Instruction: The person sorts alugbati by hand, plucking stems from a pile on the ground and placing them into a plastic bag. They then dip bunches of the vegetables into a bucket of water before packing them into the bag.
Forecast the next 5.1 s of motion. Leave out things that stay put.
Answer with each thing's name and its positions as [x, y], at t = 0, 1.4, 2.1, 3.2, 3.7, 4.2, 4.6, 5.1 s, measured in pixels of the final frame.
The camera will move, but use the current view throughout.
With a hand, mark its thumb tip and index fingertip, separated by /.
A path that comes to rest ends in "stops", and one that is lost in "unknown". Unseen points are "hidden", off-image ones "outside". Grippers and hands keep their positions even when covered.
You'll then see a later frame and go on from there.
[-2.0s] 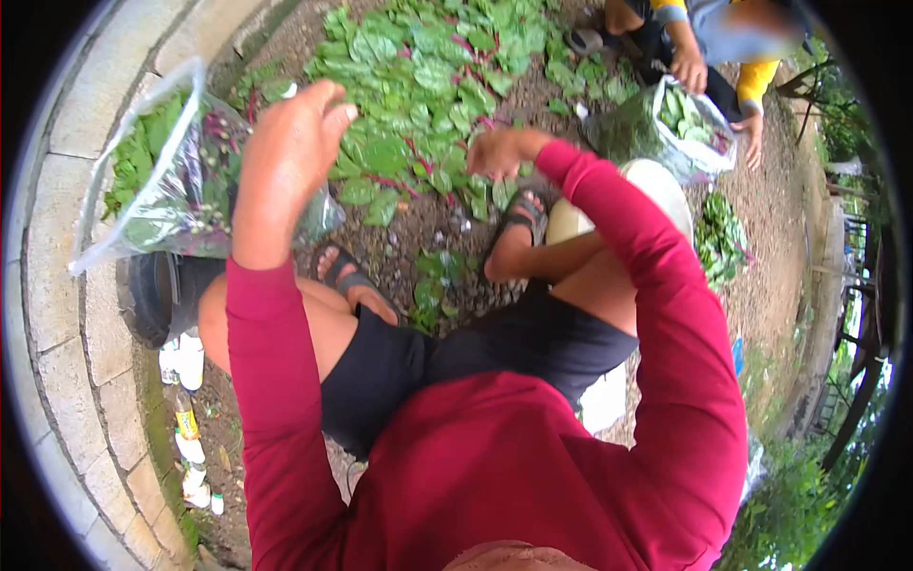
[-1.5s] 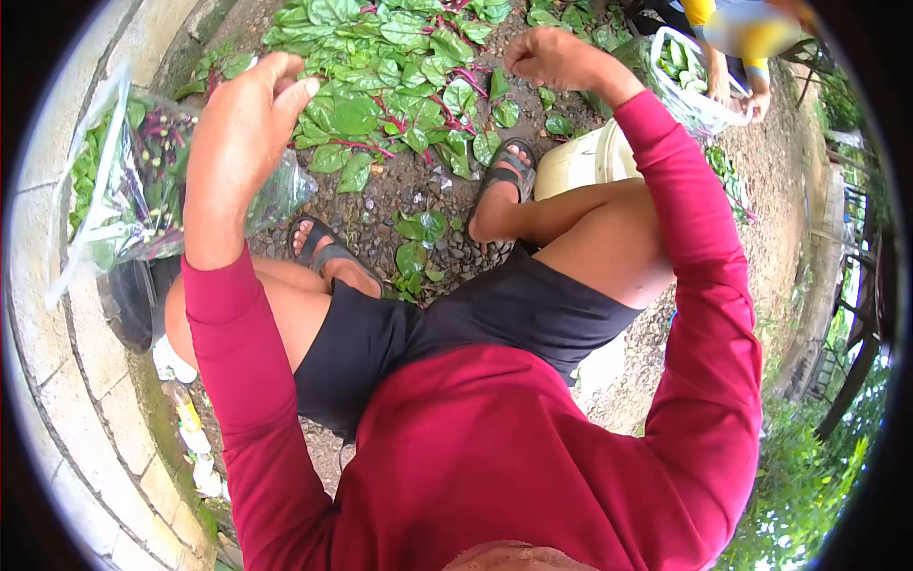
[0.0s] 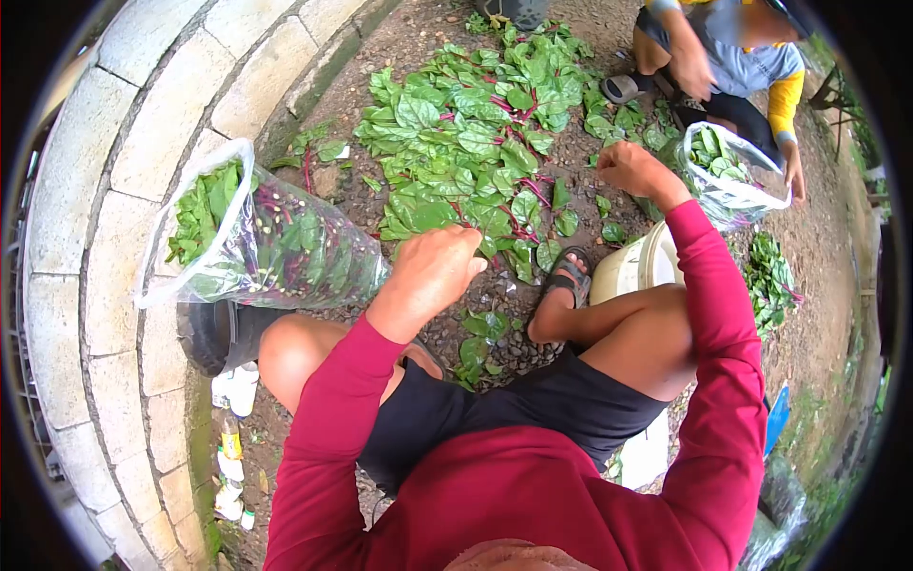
left hand: [482, 264]/[472, 245] [488, 282]/[484, 261] [487, 268]/[485, 259] [486, 289]/[483, 262] [487, 286]/[481, 262] [467, 237]/[467, 230] [475, 228]/[462, 228] [436, 194]/[429, 180]
right hand: [607, 174]/[604, 169] [605, 185]/[603, 182] [604, 185]/[606, 183] [602, 184]/[600, 181] [605, 185]/[602, 183] [605, 187]/[602, 182] [603, 190]/[601, 183] [571, 203]/[568, 200]

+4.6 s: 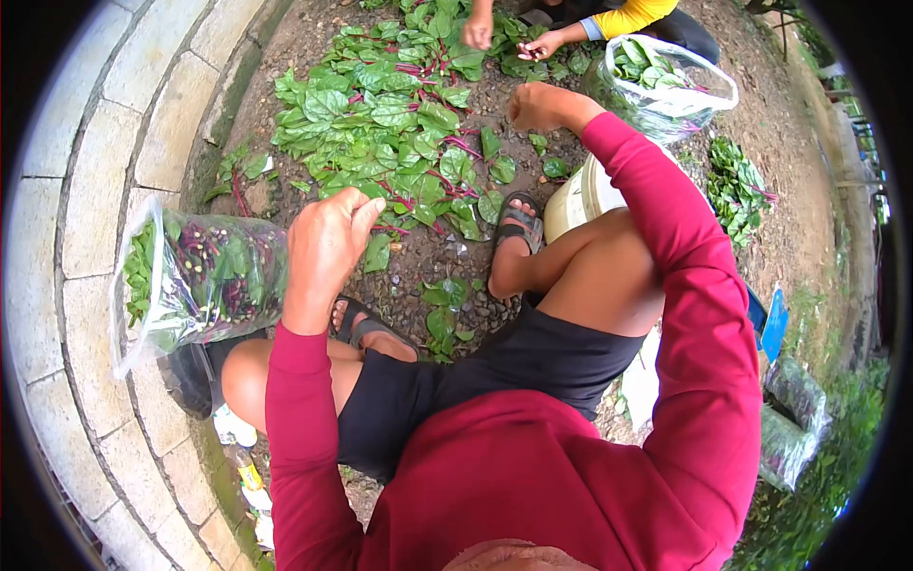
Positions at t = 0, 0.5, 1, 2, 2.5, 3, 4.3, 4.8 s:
bunch of leafy alugbati stems: hidden hidden hidden hidden hidden hidden [316, 187] [330, 199]
left hand: [373, 207]/[362, 210] [314, 188]/[307, 176] [260, 186]/[251, 176] [249, 183]/[243, 171] [247, 181]/[242, 172] [250, 175]/[246, 167] [342, 178]/[349, 186] [362, 209]/[362, 209]
right hand: [519, 127]/[517, 120] [492, 149]/[489, 146] [397, 185]/[402, 180] [432, 224]/[434, 222] [405, 211]/[414, 201] [408, 210]/[416, 201] [366, 202]/[375, 197] [441, 137]/[444, 135]

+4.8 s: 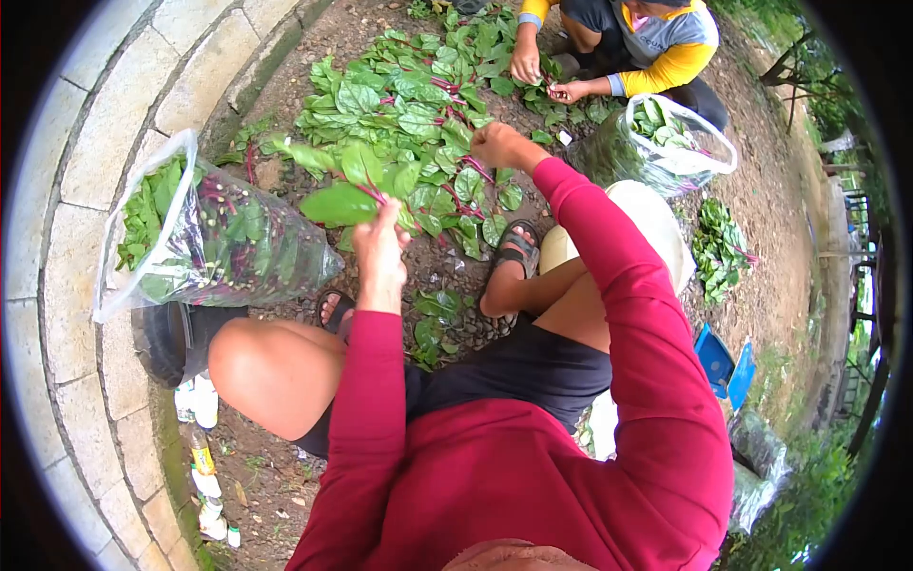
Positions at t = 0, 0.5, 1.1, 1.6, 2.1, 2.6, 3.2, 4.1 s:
bunch of leafy alugbati stems: [364, 186] [378, 229] [373, 231] [376, 237] [376, 243] [371, 251] [367, 252] [376, 246]
left hand: [393, 202]/[391, 203] [411, 247]/[409, 248] [406, 240]/[400, 242] [407, 244]/[405, 243] [406, 245]/[409, 250] stops
right hand: [471, 154]/[473, 152] [451, 203]/[453, 198] [437, 186]/[440, 182] [423, 250]/[421, 246] [414, 263]/[415, 264] [459, 218]/[461, 206] [471, 176]/[472, 170] [417, 245]/[423, 252]

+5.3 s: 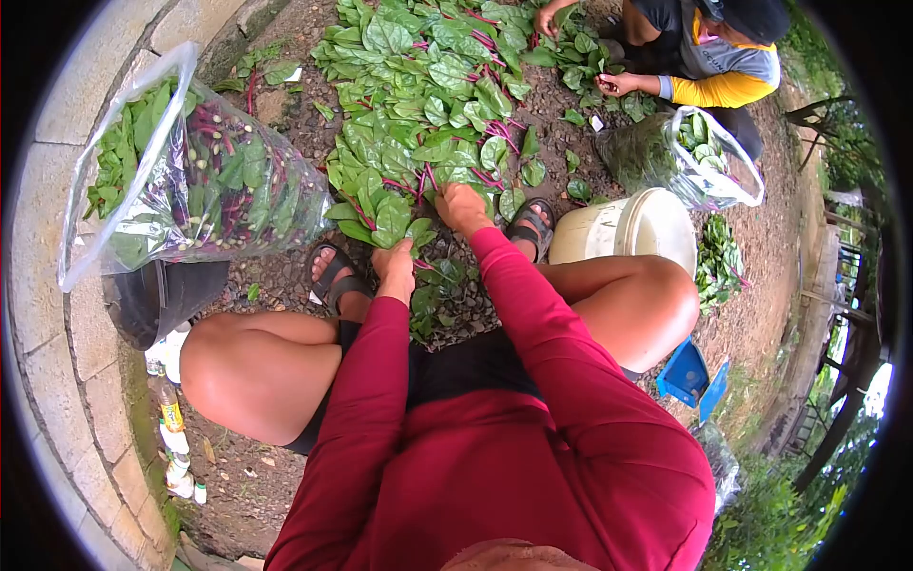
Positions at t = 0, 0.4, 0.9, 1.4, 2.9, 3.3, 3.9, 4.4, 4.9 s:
bunch of leafy alugbati stems: [381, 217] [374, 212] [373, 213] [379, 217] [391, 201] [384, 207] stops
left hand: [410, 237]/[398, 235] [409, 234]/[399, 232] [410, 228]/[400, 224] [411, 229]/[413, 234] [421, 218]/[414, 217] [415, 219]/[411, 224] [410, 221]/[425, 228] [415, 223]/[415, 228] [417, 225]/[416, 227]
right hand: [437, 202]/[447, 197] [412, 193]/[428, 186] [430, 184]/[439, 180] [416, 197]/[429, 195] [478, 148]/[484, 143] [462, 151]/[463, 153] [435, 234]/[437, 233] [469, 199]/[467, 196] [491, 182]/[487, 180]

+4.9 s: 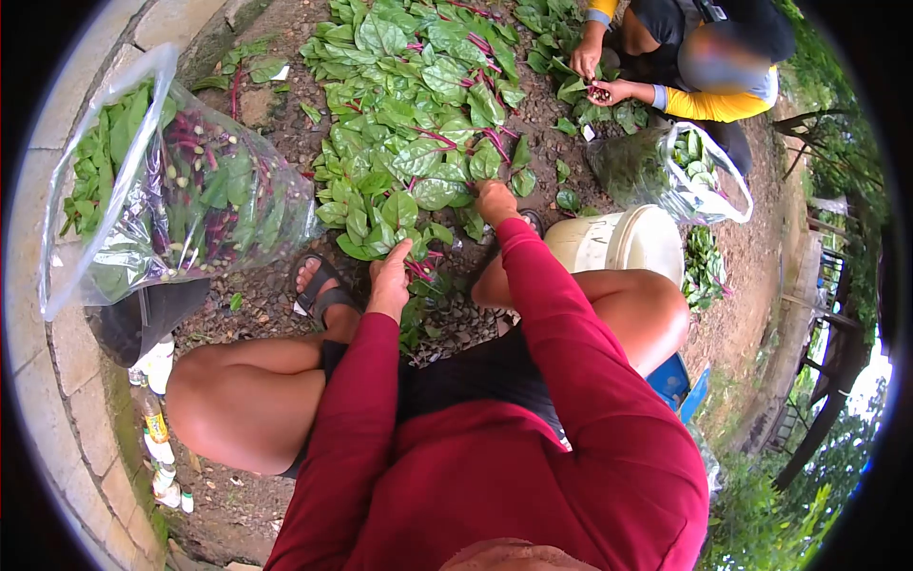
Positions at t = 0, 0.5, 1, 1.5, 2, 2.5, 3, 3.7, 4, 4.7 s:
bunch of leafy alugbati stems: [377, 221] [376, 222] [375, 223] [375, 221] [379, 222] [370, 207] [376, 209] [378, 210] [367, 215] [346, 186]
left hand: [407, 238]/[405, 239] [403, 240]/[401, 239] [404, 242]/[398, 236] [397, 236]/[401, 237] [407, 240]/[407, 238] [396, 233]/[390, 227] [397, 235]/[393, 234] [399, 236]/[400, 233] [394, 245]/[377, 231] [365, 223]/[339, 200]
right hand: [481, 192]/[477, 189] [498, 169]/[501, 169] [496, 169]/[492, 171] [416, 261]/[415, 250] [419, 246]/[417, 240] [458, 156]/[464, 147] [453, 173]/[455, 180] [421, 257]/[416, 240] [425, 250]/[421, 249] [401, 208]/[411, 212]

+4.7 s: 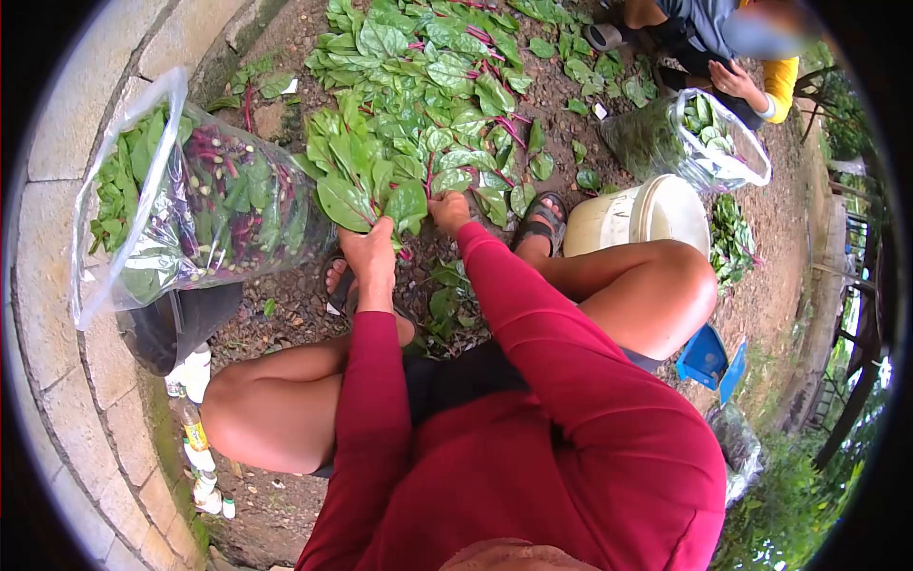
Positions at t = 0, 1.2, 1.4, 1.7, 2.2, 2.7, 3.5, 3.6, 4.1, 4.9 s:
bunch of leafy alugbati stems: [364, 183] [400, 202] [410, 204] [417, 193] [429, 174] [682, 54] [677, 257] [662, 241] [678, 243] [706, 247]
left hand: [386, 216]/[359, 197] [436, 233]/[426, 225] [434, 226]/[438, 229] [423, 216]/[444, 228] [471, 209]/[473, 194] [623, 174]/[597, 85] [478, 162]/[450, 102] [486, 167]/[459, 112] [523, 216]/[513, 162] [466, 209]/[457, 136]
right hand: [423, 202]/[433, 205] [446, 246]/[437, 233] [452, 236]/[454, 238] [449, 260]/[465, 226] [460, 217]/[480, 193] [706, 132]/[722, 97] [688, 265]/[696, 247] [670, 250]/[676, 232] [632, 230]/[639, 220] [726, 263]/[726, 249]

